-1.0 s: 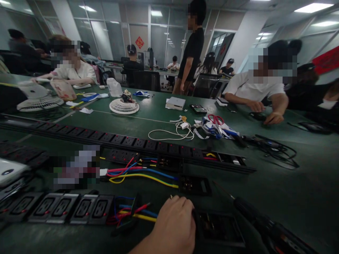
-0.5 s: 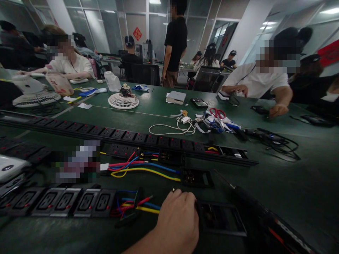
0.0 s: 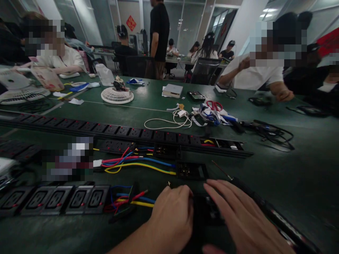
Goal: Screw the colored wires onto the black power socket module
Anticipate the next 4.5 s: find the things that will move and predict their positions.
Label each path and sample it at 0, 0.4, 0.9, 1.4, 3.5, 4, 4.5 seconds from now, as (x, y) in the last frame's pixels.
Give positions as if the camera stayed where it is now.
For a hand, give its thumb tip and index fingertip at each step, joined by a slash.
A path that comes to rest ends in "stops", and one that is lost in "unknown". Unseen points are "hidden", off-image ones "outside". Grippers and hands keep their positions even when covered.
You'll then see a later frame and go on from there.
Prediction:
black power socket module: (209, 210) (209, 209) (214, 213) (217, 215) (199, 204) (199, 201) (212, 204)
blue and yellow wire pair: (145, 202) (144, 202) (146, 202) (169, 199) stops
left hand: (188, 198)/(192, 202) (193, 199)/(192, 205) (198, 203)/(197, 206) (165, 184)/(168, 186) unknown
right hand: (214, 243)/(211, 196) (207, 222)/(200, 199) (220, 219)/(210, 196) (216, 223)/(210, 197) (206, 225)/(206, 190) (207, 223)/(207, 190) (203, 214)/(205, 191)

